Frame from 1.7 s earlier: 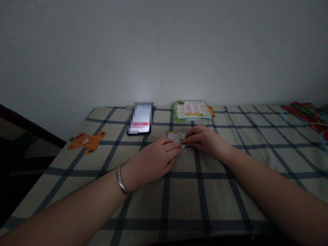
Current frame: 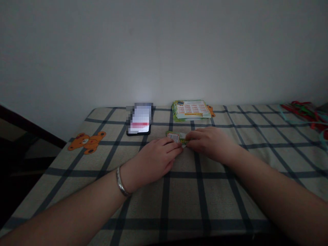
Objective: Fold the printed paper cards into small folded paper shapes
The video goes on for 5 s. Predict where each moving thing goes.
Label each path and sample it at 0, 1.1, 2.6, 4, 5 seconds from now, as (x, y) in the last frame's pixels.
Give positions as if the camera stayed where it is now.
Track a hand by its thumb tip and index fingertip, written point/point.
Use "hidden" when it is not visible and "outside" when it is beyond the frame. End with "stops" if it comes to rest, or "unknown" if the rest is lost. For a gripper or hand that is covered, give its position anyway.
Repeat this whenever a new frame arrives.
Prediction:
small folded printed paper: (178, 139) (178, 140) (180, 141) (181, 139) (182, 147)
left hand: (175, 158)/(184, 150) (176, 156)/(180, 154) (176, 149)/(175, 150) (169, 144)/(173, 144) (170, 148)/(175, 147)
right hand: (192, 146)/(191, 146) (187, 146)/(184, 143) (183, 150)/(184, 149) (191, 140)/(192, 140) (194, 147)/(184, 145)

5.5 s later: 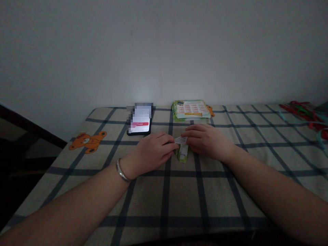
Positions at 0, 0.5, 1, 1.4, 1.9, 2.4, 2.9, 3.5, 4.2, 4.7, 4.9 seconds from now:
small folded printed paper: (182, 148) (179, 148) (177, 146) (176, 146) (177, 144) stops
left hand: (172, 152)/(178, 148) (173, 153)/(177, 148) (176, 157)/(179, 145) (176, 158)/(176, 145) (174, 153)/(178, 145) (173, 151)/(176, 145) (175, 152)/(174, 148) (172, 146)/(171, 144) (171, 141)/(170, 143) (170, 143)/(169, 142) (172, 146)/(172, 147)
right hand: (190, 144)/(183, 143) (187, 151)/(182, 145) (183, 153)/(180, 147) (183, 151)/(181, 149) (184, 151)/(183, 152) (184, 148)/(182, 148) (183, 149)/(182, 151) (182, 145)/(178, 144) (184, 141)/(182, 141) (183, 142)/(182, 140) (184, 147)/(182, 147)

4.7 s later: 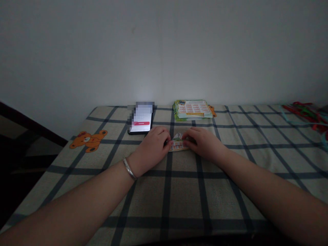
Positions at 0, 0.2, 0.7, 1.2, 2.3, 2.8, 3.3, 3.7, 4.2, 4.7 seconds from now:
left hand: (172, 143)/(170, 142) (173, 146)/(174, 147) (171, 150)/(172, 149) (171, 150)/(172, 148) (175, 145)/(169, 147) (175, 146)/(170, 146) (173, 144)/(170, 145) (170, 142)/(168, 144) (174, 149)/(180, 145) (173, 151)/(179, 146)
right hand: (185, 142)/(184, 140) (185, 147)/(183, 147) (195, 147)/(197, 149) (185, 149)/(180, 146) (187, 146)/(185, 148) (185, 144)/(185, 145) (192, 143)/(189, 145) (190, 140)/(185, 143) (189, 139)/(183, 141) (188, 143)/(182, 145)

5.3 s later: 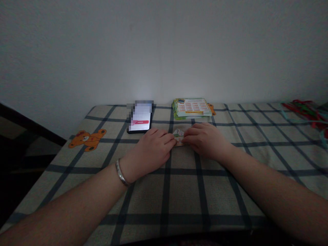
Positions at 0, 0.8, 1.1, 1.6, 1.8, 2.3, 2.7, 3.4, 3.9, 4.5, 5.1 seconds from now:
left hand: (171, 150)/(175, 144) (165, 148)/(165, 147) (165, 148)/(164, 148) (169, 146)/(169, 145) (170, 145)/(178, 138) (171, 143)/(178, 132) (172, 144)/(176, 129) (168, 141)/(176, 131) (169, 142)/(176, 126) (171, 146)/(176, 143) (174, 151)/(177, 149)
right hand: (189, 142)/(184, 143) (200, 138)/(192, 142) (203, 137)/(195, 141) (189, 138)/(185, 134) (187, 139)/(184, 132) (188, 139)/(184, 135) (189, 140)/(187, 136) (190, 138)/(190, 137) (192, 138)/(190, 138) (189, 155)/(182, 150) (192, 139)/(181, 128)

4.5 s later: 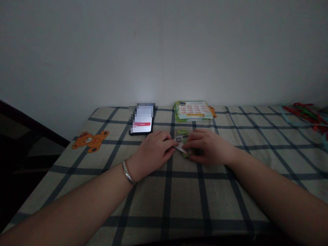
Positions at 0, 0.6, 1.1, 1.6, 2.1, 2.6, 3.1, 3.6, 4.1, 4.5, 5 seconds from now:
left hand: (173, 148)/(177, 145) (176, 153)/(179, 151) (174, 151)/(177, 147) (175, 154)/(178, 146) (176, 150)/(175, 147) (174, 145)/(172, 147) (174, 144)/(173, 144) (174, 143)/(173, 144) (173, 142)/(176, 138) (175, 144)/(178, 143) (174, 144)/(180, 142)
right hand: (190, 158)/(184, 152) (193, 142)/(183, 130) (193, 148)/(185, 138) (192, 151)/(188, 140) (188, 151)/(185, 147) (187, 144)/(186, 145) (186, 144)/(181, 142) (182, 142)/(184, 143) (182, 142)/(185, 141) (187, 142)/(187, 142) (185, 143)/(189, 145)

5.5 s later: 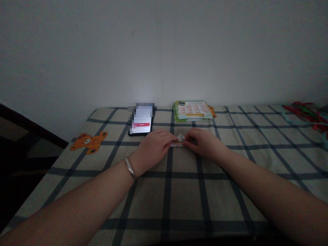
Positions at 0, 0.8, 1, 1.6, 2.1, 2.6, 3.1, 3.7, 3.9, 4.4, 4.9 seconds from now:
left hand: (171, 143)/(178, 141) (175, 146)/(177, 147) (173, 145)/(174, 146) (173, 147)/(174, 147) (176, 149)/(179, 148) (174, 149)/(174, 149) (167, 148)/(168, 149) (167, 152)/(173, 150) (169, 152)/(172, 151) (170, 151)/(174, 150) (169, 150)/(175, 149)
right hand: (185, 143)/(188, 144) (186, 145)/(182, 147) (185, 149)/(179, 147) (186, 148)/(181, 148) (186, 148)/(182, 150) (186, 148)/(183, 149) (186, 149)/(184, 150) (186, 149)/(177, 147) (186, 150)/(177, 147) (193, 147)/(186, 150) (202, 146)/(194, 150)

